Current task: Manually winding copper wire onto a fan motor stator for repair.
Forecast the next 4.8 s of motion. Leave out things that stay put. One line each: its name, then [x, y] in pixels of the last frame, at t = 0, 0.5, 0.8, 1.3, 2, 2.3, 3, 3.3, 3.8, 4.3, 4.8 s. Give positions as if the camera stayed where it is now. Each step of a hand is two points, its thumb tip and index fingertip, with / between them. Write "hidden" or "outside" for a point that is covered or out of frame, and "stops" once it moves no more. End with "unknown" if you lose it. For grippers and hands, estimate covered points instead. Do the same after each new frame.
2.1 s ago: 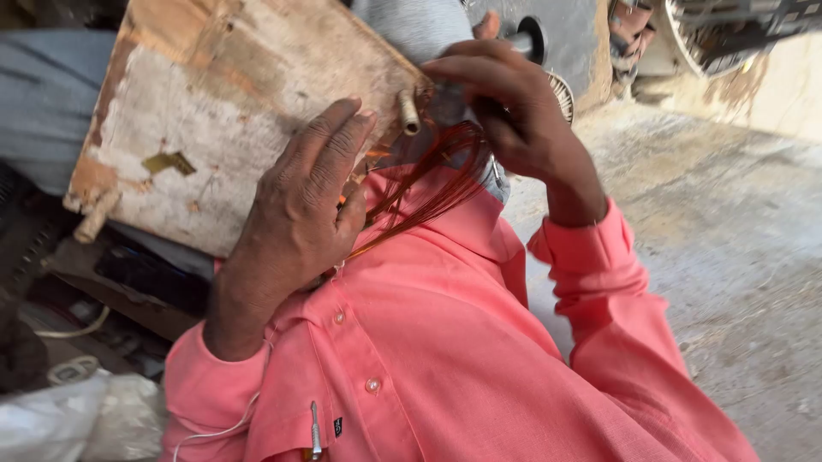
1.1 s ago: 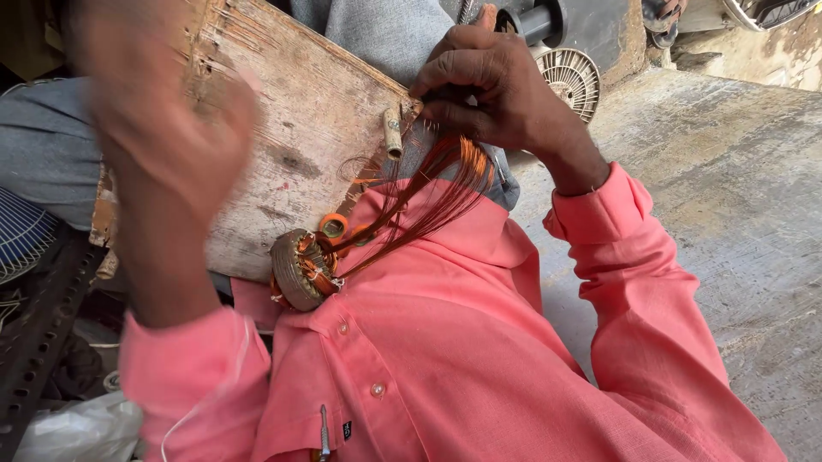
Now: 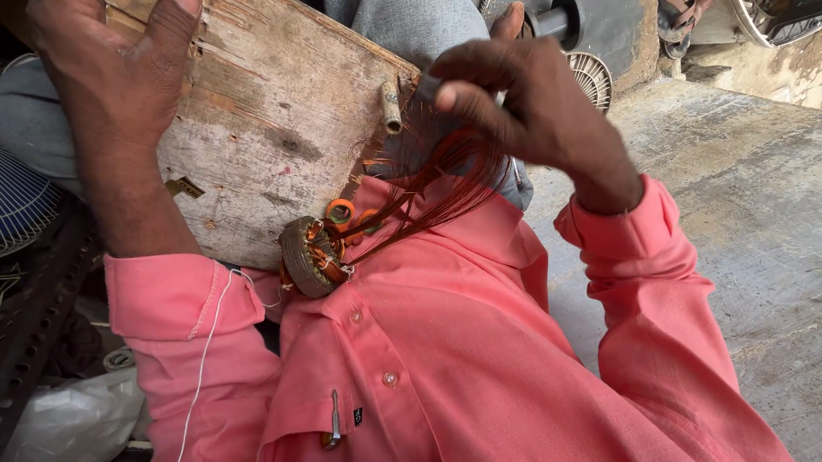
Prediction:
fan motor stator with copper wire coils: [313, 257] [313, 257] [313, 257] [300, 258] [282, 259] [282, 262] [278, 257] [274, 255] [283, 258] [285, 257] [298, 246]
worn wooden board with pegs: [250, 122] [233, 119] stops
left hand: [182, 31]/[140, 2] [353, 125]/[345, 70] [379, 155]/[386, 89] [333, 201]/[328, 171] [224, 261]/[211, 251] [263, 262]/[256, 254] [275, 243]/[263, 235] [281, 241]/[263, 225] [280, 239]/[269, 226] [283, 238]/[270, 226] [287, 239]/[274, 221]
right hand: [442, 99]/[444, 80] [417, 137]/[425, 114] [428, 162]/[435, 137] [444, 138]/[451, 126] [366, 265]/[333, 250] [324, 256]/[300, 234] [310, 233]/[286, 210] [304, 241]/[277, 212] [309, 242]/[290, 217] [305, 243]/[297, 221] [376, 180]/[359, 158]

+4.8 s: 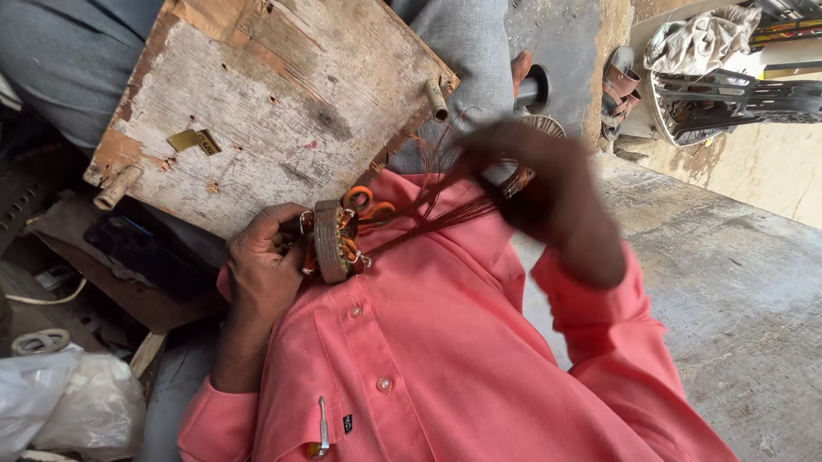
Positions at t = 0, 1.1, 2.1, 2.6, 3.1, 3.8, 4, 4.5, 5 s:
fan motor stator with copper wire coils: [331, 240] [333, 238] [334, 240] [331, 239] [343, 251] [352, 258] [352, 256] [409, 241] [479, 236]
left hand: [312, 234]/[305, 213] [315, 232]/[307, 208] [322, 234]/[310, 211] [322, 235]/[307, 210] [325, 236]/[321, 215] [343, 245]/[330, 220] [344, 250]/[332, 217] [393, 226]/[388, 192] [463, 211]/[458, 174]
right hand: [468, 174]/[460, 150] [484, 113]/[467, 71] [493, 85]/[503, 92] [499, 112]/[501, 110] [510, 140]/[512, 133] [614, 131]/[614, 115] [652, 128]/[653, 114] [746, 213]/[757, 189] [517, 235]/[552, 161]

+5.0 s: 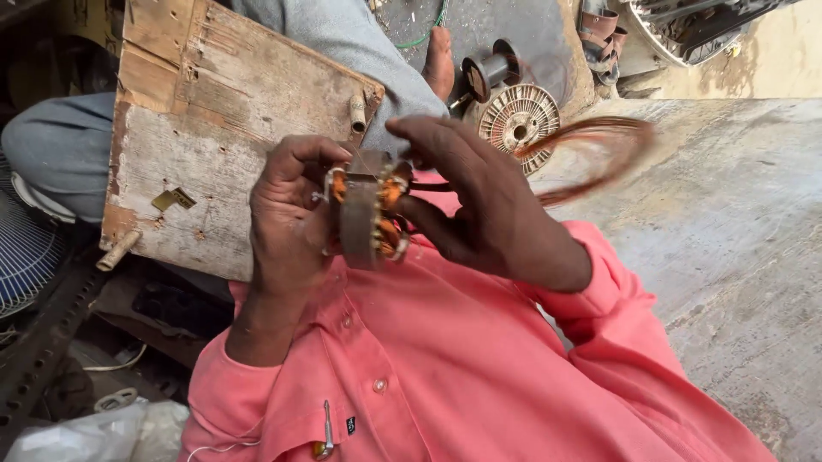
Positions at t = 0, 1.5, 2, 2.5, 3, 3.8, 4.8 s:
fan motor stator with copper wire coils: [366, 210] [409, 277] [402, 282] [413, 289] [418, 289] [416, 285] [410, 277]
left hand: [352, 191]/[337, 157] [358, 299]/[360, 281] [345, 338]/[360, 307] [362, 349]/[362, 325] [362, 348]/[359, 336] [363, 319]/[380, 305] [356, 293]/[381, 284]
right hand: [400, 201]/[398, 121] [421, 270]/[388, 234] [427, 277]/[387, 241] [442, 294]/[387, 251] [444, 285]/[393, 252] [446, 300]/[391, 248] [425, 262]/[386, 237]

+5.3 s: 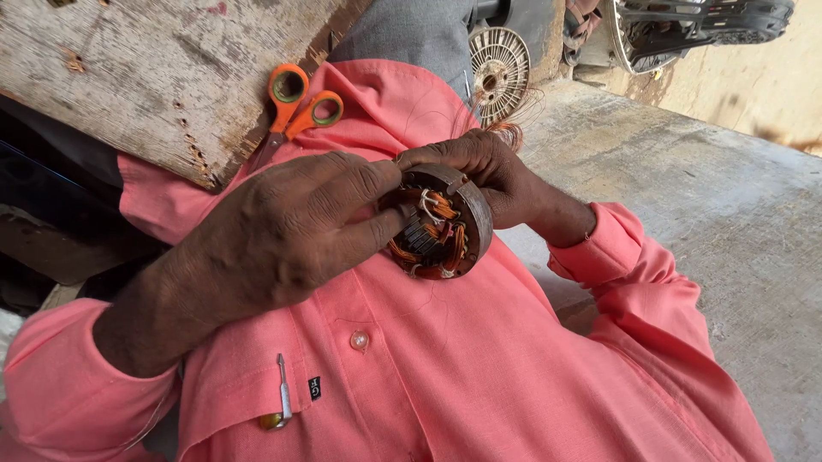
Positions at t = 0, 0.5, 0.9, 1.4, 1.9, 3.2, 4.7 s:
fan motor stator with copper wire coils: [435, 221] [431, 226] [430, 228] [486, 212] [537, 189] [449, 207] [459, 200]
left hand: [379, 235]/[407, 212] [373, 240]/[378, 224] [374, 242]/[372, 225] [445, 239]/[447, 214] [469, 226]/[434, 217] [410, 194]/[431, 138] [412, 182]/[427, 88]
right hand: [445, 214]/[401, 170] [438, 209]/[396, 166] [440, 211]/[390, 176] [487, 186]/[459, 158] [537, 156]/[503, 117] [450, 214]/[424, 138] [479, 227]/[416, 150]

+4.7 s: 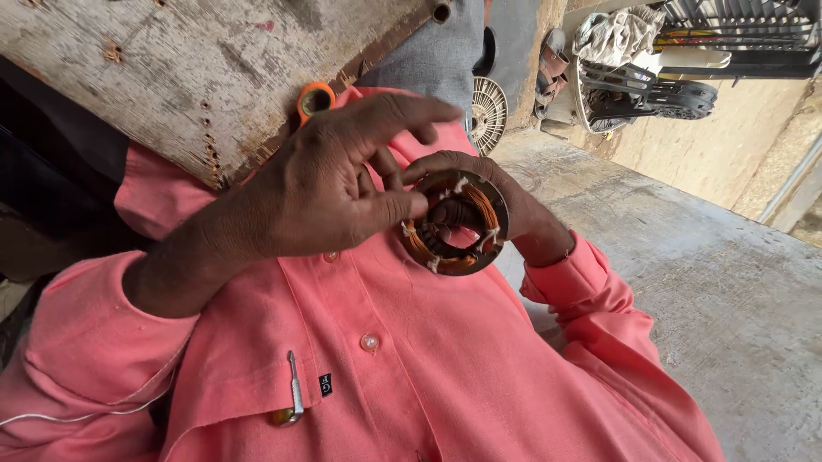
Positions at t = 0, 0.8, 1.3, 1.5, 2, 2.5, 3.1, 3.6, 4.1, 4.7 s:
fan motor stator with copper wire coils: [453, 222] [523, 238] [486, 249] [488, 245] [506, 260] [500, 241] [488, 256] [480, 248] [482, 245] [470, 246]
left hand: [422, 200]/[445, 120] [405, 202]/[411, 136] [494, 246]/[532, 165] [471, 238]/[478, 216] [424, 285]/[450, 250] [422, 243]/[423, 227] [408, 278]/[405, 180] [453, 242]/[467, 219] [456, 224]/[469, 208] [427, 242]/[424, 217]
right hand: [472, 247]/[416, 175] [542, 234]/[459, 220] [516, 239]/[434, 224] [511, 242]/[429, 227] [527, 264]/[441, 240] [543, 249]/[432, 227] [524, 283]/[439, 234] [476, 268]/[415, 213] [476, 270]/[418, 215] [469, 269]/[422, 231]

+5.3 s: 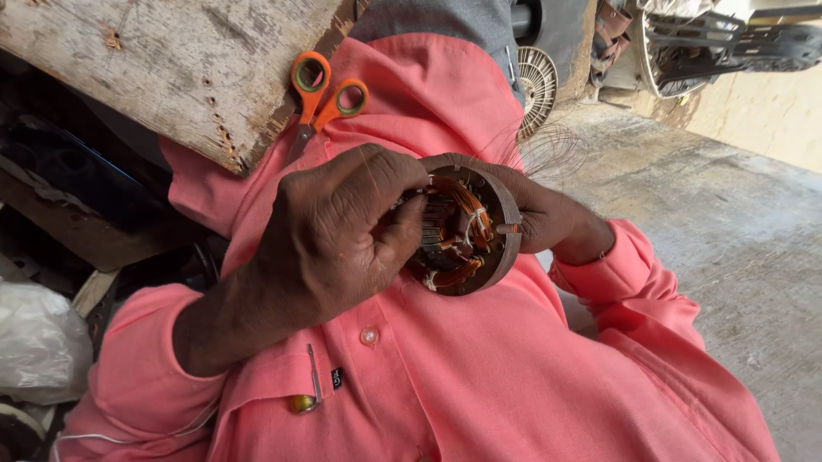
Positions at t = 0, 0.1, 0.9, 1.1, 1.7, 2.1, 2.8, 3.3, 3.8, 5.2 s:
fan motor stator with copper wire coils: [460, 227] [459, 227] [463, 246] [462, 248] [465, 250] [457, 256] [465, 254] [464, 223] [452, 205] [420, 174]
left hand: [413, 204]/[420, 175] [416, 205]/[414, 170] [391, 245]/[399, 234] [396, 261]/[401, 234] [399, 267]/[419, 251] [398, 271]/[430, 263] [411, 278]/[428, 262] [413, 221]/[421, 167] [404, 167]/[420, 157] [383, 137]/[381, 125]
right hand: [471, 250]/[426, 178] [473, 238]/[429, 172] [503, 257]/[416, 190] [494, 263]/[419, 191] [478, 270]/[428, 207] [481, 266]/[436, 206] [474, 266]/[429, 200] [484, 240]/[422, 174] [493, 200]/[437, 170] [456, 175]/[414, 121]

